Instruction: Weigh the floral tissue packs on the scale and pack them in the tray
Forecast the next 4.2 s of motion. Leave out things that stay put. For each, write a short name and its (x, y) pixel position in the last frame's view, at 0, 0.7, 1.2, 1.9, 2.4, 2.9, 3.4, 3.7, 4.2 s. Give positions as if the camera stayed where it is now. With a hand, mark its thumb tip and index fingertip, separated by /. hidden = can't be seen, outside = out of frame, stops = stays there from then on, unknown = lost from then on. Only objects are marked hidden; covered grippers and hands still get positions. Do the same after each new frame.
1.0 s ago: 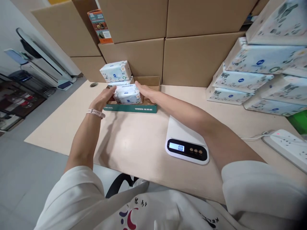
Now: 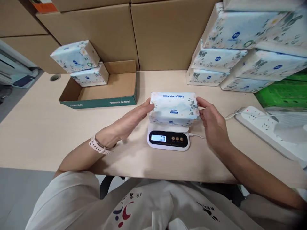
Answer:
left hand: (158, 105)/(164, 97) (135, 98)/(140, 93) (137, 98)/(141, 94) (137, 98)/(142, 94) (136, 97)/(138, 93) (127, 96)/(124, 84) (126, 95)/(124, 84) (128, 95)/(126, 85) (135, 94)/(136, 87)

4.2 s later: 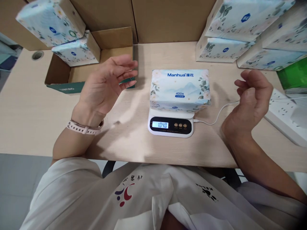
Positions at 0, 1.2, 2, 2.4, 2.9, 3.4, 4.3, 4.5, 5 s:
floral tissue pack: (180, 89) (257, 67) (236, 64) stops
floral tissue pack: (51, 21) (51, 21) (51, 21) (33, 19) (39, 26) outside (178, 91) stops
left hand: (130, 71)/(131, 62) (221, 79)/(212, 81) unknown
right hand: (245, 95)/(248, 73) (271, 65)/(273, 63) (242, 84)/(306, 48) (124, 35)/(121, 35) unknown

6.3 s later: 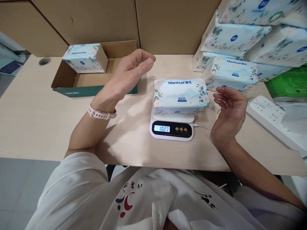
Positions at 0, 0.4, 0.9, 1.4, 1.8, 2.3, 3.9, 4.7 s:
floral tissue pack: (181, 96) (181, 96) (181, 96) (181, 96) (181, 96) (205, 88) (268, 52) (268, 52)
floral tissue pack: (85, 58) (85, 58) (85, 58) (85, 58) (85, 58) (85, 58) (107, 56) outside
left hand: (161, 59)/(156, 65) (158, 62)/(156, 66) (161, 63)/(157, 70) (171, 95)/(172, 74) (150, 103)/(150, 75) (175, 101)/(169, 95) (95, 45)/(92, 50) outside
right hand: (234, 104)/(224, 90) (234, 103)/(221, 90) (234, 103)/(221, 90) (235, 102)/(221, 90) (228, 103)/(217, 89) (219, 102)/(223, 83) (123, 71)/(123, 62) (119, 28)/outside

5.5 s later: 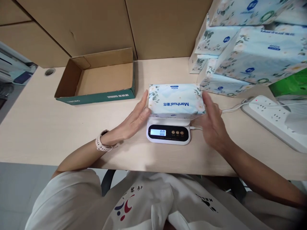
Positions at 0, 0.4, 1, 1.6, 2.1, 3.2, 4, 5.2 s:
floral tissue pack: (176, 100) (177, 100) (177, 100) (177, 100) (177, 100) (177, 100) (286, 34) outside
left hand: (151, 107)/(155, 94) (135, 96)/(141, 97) (136, 96)/(141, 98) (138, 98)/(141, 99) (139, 101)/(142, 99) (139, 110)/(139, 106) (200, 98)/(221, 56) unknown
right hand: (199, 115)/(201, 89) (229, 111)/(230, 85) (229, 113)/(225, 87) (222, 113)/(218, 89) (225, 115)/(221, 91) (221, 113)/(213, 92) (273, 107)/outside outside

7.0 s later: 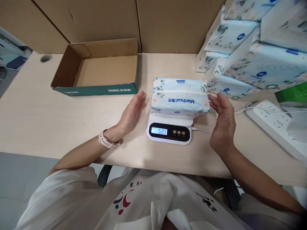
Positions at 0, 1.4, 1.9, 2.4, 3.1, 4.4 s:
floral tissue pack: (180, 97) (180, 97) (180, 97) (180, 97) (180, 97) (99, 67)
left hand: (137, 92)/(147, 92) (143, 98)/(147, 97) (143, 98)/(147, 97) (144, 99)/(146, 97) (142, 101)/(149, 87) (122, 78)/(123, 84)
right hand: (221, 116)/(220, 94) (212, 111)/(205, 97) (212, 111)/(204, 98) (216, 110)/(205, 101) (208, 117)/(207, 97) (123, 77)/(129, 84)

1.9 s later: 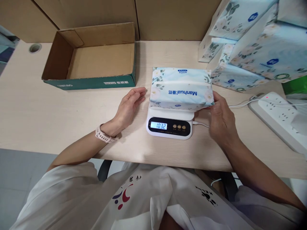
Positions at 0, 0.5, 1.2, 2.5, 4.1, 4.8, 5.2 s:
floral tissue pack: (181, 89) (181, 89) (181, 89) (92, 57) (83, 36) stops
floral tissue pack: (294, 13) (294, 13) (294, 13) (294, 13) (294, 13) (184, 89) (180, 91)
left hand: (141, 91)/(145, 90) (142, 92)/(145, 90) (139, 94)/(147, 79) (118, 69)/(120, 76) unknown
right hand: (214, 103)/(206, 90) (219, 102)/(207, 93) (211, 110)/(210, 89) (119, 67)/(126, 77) unknown

